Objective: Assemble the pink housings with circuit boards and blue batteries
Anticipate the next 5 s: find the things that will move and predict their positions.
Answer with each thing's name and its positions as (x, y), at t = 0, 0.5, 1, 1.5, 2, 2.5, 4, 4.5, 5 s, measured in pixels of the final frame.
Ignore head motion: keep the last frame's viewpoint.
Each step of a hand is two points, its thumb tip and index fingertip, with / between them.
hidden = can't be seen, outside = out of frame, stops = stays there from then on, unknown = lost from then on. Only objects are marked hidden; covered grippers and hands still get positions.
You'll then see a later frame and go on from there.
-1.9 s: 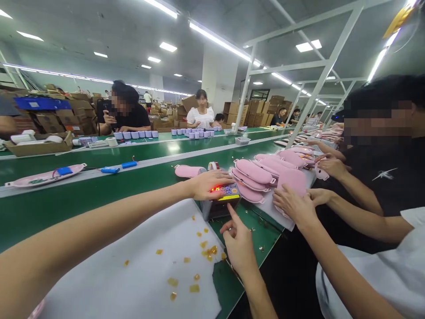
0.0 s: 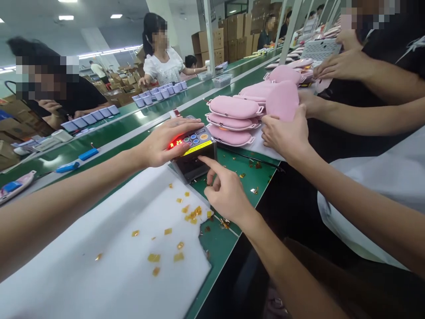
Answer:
left hand: (191, 145)/(204, 128) (193, 145)/(205, 128) (192, 146)/(205, 129) (191, 144)/(204, 129) (190, 145)/(203, 128) (189, 145)/(203, 128) (186, 147)/(200, 130) (118, 131)/(139, 117) unknown
right hand: (211, 190)/(197, 158) (209, 191)/(197, 160) (211, 186)/(198, 159) (210, 184)/(195, 160) (208, 185)/(194, 162) (198, 187)/(186, 173) (216, 161)/(198, 139) (194, 156)/(197, 167) (185, 227)/(199, 210)

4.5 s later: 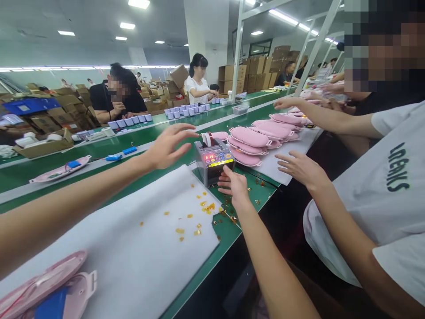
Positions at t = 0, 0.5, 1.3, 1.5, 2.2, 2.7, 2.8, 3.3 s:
pink padded housing cover: (40, 284) (40, 284) (51, 293) (48, 304) outside (35, 305) (39, 304) (37, 307)
small piece of amber tape: hidden (219, 197) (43, 254) (20, 270) outside outside outside hidden
left hand: (192, 146)/(199, 138) outside outside outside outside outside outside outside
right hand: (223, 167)/(221, 175) (218, 208)/(222, 203) (53, 277)/(55, 252) (13, 308)/(39, 268) outside outside outside outside

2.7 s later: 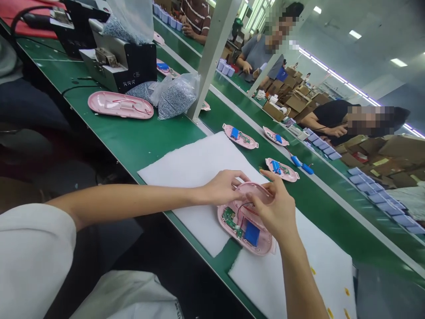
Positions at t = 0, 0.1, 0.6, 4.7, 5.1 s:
pink padded housing cover: (256, 202) (255, 202) (256, 204) (359, 234) (359, 234)
pink housing base with circuit board and blue battery: (282, 169) (282, 169) (282, 169) (261, 240) (253, 241)
left hand: (248, 199)/(249, 188) (246, 199)/(249, 189) (241, 198)/(249, 189) (280, 222)/(263, 213) (260, 218)/(255, 217)
right hand: (251, 194)/(260, 174) (250, 195)/(257, 175) (252, 191)/(251, 196) unknown

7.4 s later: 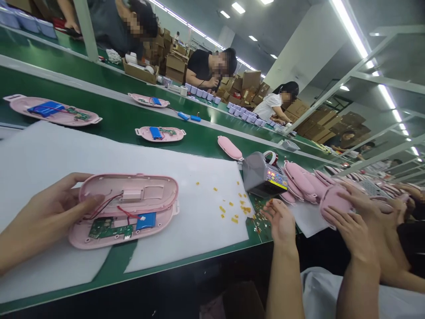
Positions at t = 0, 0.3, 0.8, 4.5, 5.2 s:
small piece of amber tape: hidden hidden hidden (248, 194) (89, 192)

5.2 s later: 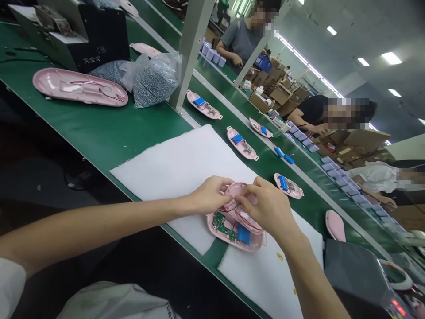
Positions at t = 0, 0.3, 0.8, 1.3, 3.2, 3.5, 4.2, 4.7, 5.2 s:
pink housing base with circuit board and blue battery: (234, 231) (234, 231) (234, 231) (218, 220) (332, 223) stops
pink padded housing cover: (244, 206) (245, 206) (245, 206) (222, 214) (335, 220) stops
pink housing base with circuit board and blue battery: (289, 186) (289, 186) (289, 186) (289, 186) hidden hidden (255, 237) (259, 263) (255, 259)
pink padded housing cover: hidden hidden hidden hidden hidden hidden hidden (296, 272) (286, 248)
left hand: (230, 199)/(242, 198) (230, 199)/(240, 197) (231, 199)/(237, 192) (245, 193)/(262, 191) unknown
right hand: (238, 195)/(244, 200) (242, 196)/(243, 203) (248, 192)/(249, 194) (218, 248)/(231, 199) outside unknown

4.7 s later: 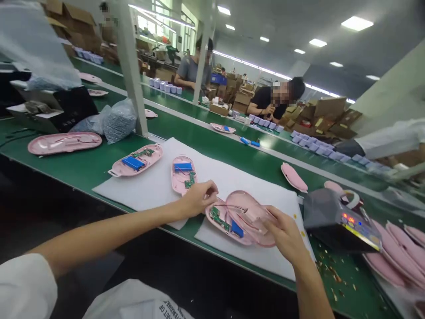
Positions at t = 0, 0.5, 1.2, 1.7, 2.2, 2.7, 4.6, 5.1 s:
pink padded housing cover: (251, 217) (238, 202) (234, 199) (237, 198) (228, 194) (228, 195) (279, 175) (279, 175)
pink housing base with circuit board and blue battery: (184, 175) (184, 175) (184, 175) (184, 175) (184, 175) (184, 175) hidden (214, 205)
left hand: (213, 195)/(214, 197) (214, 189)/(214, 177) (225, 190)/(218, 192) (227, 192)/(221, 193) (212, 188)/(212, 190) (213, 189)/(211, 191) unknown
right hand: (261, 218)/(257, 216) (238, 193)/(238, 195) (307, 208)/(299, 212) (341, 232)/(333, 238) (219, 184)/(220, 191) (219, 185)/(227, 185) unknown

